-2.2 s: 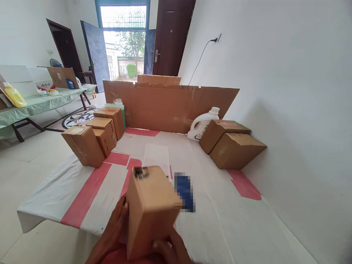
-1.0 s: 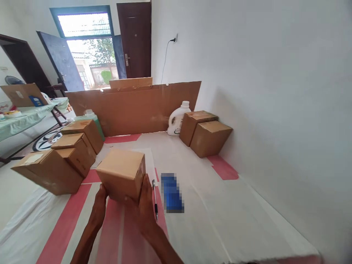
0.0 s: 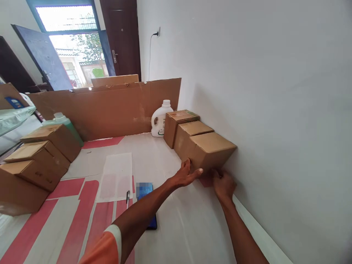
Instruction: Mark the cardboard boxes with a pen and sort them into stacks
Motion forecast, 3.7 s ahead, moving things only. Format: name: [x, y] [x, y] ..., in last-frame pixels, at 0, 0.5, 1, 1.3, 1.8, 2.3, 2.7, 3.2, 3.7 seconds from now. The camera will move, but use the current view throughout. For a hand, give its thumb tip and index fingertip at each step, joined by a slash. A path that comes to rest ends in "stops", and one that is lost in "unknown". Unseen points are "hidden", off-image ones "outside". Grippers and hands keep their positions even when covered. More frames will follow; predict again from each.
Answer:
plain brown cardboard box: [208, 152] [190, 159] [153, 175] [104, 195] stops
narrow cardboard box with white label: [17, 194] [17, 194] [57, 192] [77, 191] [104, 184] [99, 195] [97, 187] [96, 208] [97, 260]
left hand: [201, 172]/[197, 163] [26, 200]/[4, 193] unknown

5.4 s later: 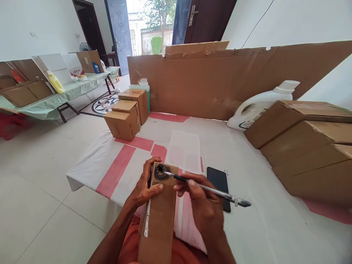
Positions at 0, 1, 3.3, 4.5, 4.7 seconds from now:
narrow cardboard box with white label: [158, 213] [156, 203] [150, 217] [149, 198] [147, 198]
black and clear pen: [205, 188] [197, 167] [190, 183] stops
smartphone with blue screen: [218, 188] [218, 188] [171, 198] [217, 182] [217, 182]
left hand: [164, 186]/[160, 161] [162, 181]/[158, 158] [157, 181]/[155, 160] [136, 178]/[141, 166] [137, 189]/[146, 183]
right hand: [191, 179]/[186, 177] [193, 167]/[193, 169] [190, 193]/[159, 196] [186, 204]/[191, 181] [156, 245]/[162, 190]

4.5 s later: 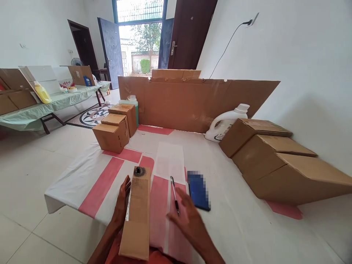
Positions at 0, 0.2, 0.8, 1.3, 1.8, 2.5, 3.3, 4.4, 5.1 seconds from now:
narrow cardboard box with white label: [136, 213] [135, 215] [144, 172] [153, 168] outside [300, 198] stops
flat cardboard box with printed text: [109, 138] [109, 138] [109, 138] [109, 138] [109, 138] [109, 138] [143, 150] [152, 178] [152, 225]
left hand: [123, 190]/[128, 179] [124, 202]/[133, 197] [131, 169]/[132, 161] [152, 182]/[152, 174] outside/[281, 211] [197, 169]/[185, 155] [126, 149]/[130, 149] [133, 179]/[128, 161] [145, 197]/[140, 179]
right hand: [171, 215]/[176, 191] outside/[149, 202] [162, 171]/[150, 160] [160, 190]/[170, 170] [322, 250]/[322, 243] [254, 206]/[262, 204] [143, 161]/[152, 152] [173, 176]/[172, 162] [167, 189]/[165, 188]

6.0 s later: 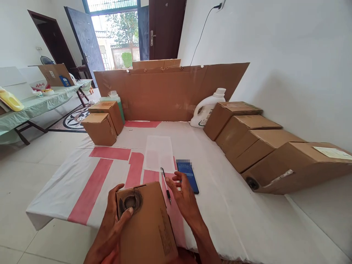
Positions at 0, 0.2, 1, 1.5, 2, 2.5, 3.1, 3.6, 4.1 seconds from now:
flat cardboard box with printed text: [146, 224] [144, 223] [147, 226] [149, 228] [154, 225] [152, 220] [151, 222] [140, 235] [161, 208]
black and clear pen: [166, 185] [164, 181] [158, 198] [172, 196] [180, 168] [162, 171] stops
smartphone with blue screen: [188, 175] [188, 175] [188, 175] [188, 175] [188, 175] [188, 175] [187, 179] [167, 216] [146, 223]
right hand: [165, 182]/[168, 177] [165, 189]/[171, 192] [149, 196]/[148, 197] [159, 197]/[161, 207] [166, 165]/[164, 171] [164, 180]/[166, 181] [183, 179]/[188, 181] [167, 215]/[159, 209] [159, 207]/[133, 219]

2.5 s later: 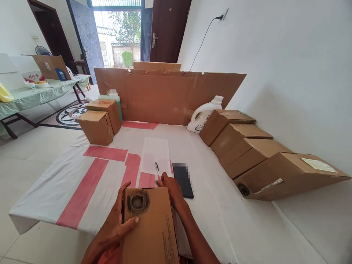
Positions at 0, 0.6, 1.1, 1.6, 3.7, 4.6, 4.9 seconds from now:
flat cardboard box with printed text: [150, 226] [148, 227] [138, 242] [161, 213] [137, 181] [317, 208] [265, 203]
smartphone with blue screen: [183, 180] [182, 183] [164, 222] [141, 229] [185, 181] stops
left hand: [138, 215]/[128, 183] [137, 215]/[126, 183] [143, 218]/[133, 180] [137, 218]/[129, 182] [120, 200]/[119, 185] [303, 249]/[256, 198] [207, 188]/[193, 164]
right hand: [159, 182]/[161, 183] [178, 183]/[183, 185] [164, 221]/[156, 213] [156, 212]/[129, 224] [148, 194]/[149, 180] unknown

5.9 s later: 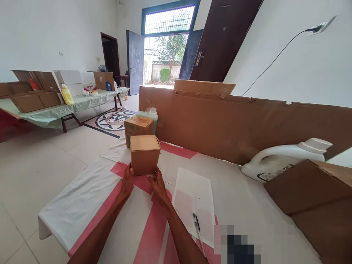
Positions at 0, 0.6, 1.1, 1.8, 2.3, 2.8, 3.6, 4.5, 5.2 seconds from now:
small cardboard box with torn corner: [145, 154] [150, 263] [152, 244] [161, 221] [158, 213] outside hidden hidden hidden
black and clear pen: [199, 235] [199, 235] [199, 235] [199, 235] [199, 235] [199, 235] [199, 235] [229, 262] hidden
left hand: [132, 167]/[133, 162] outside/[121, 238] outside/[125, 249] [138, 258]/[135, 223] [131, 185]/[145, 179] outside outside outside outside
right hand: [148, 175]/[155, 165] outside/[171, 252] outside/[172, 243] [175, 252]/[176, 221] [176, 239]/[177, 213] outside outside outside unknown

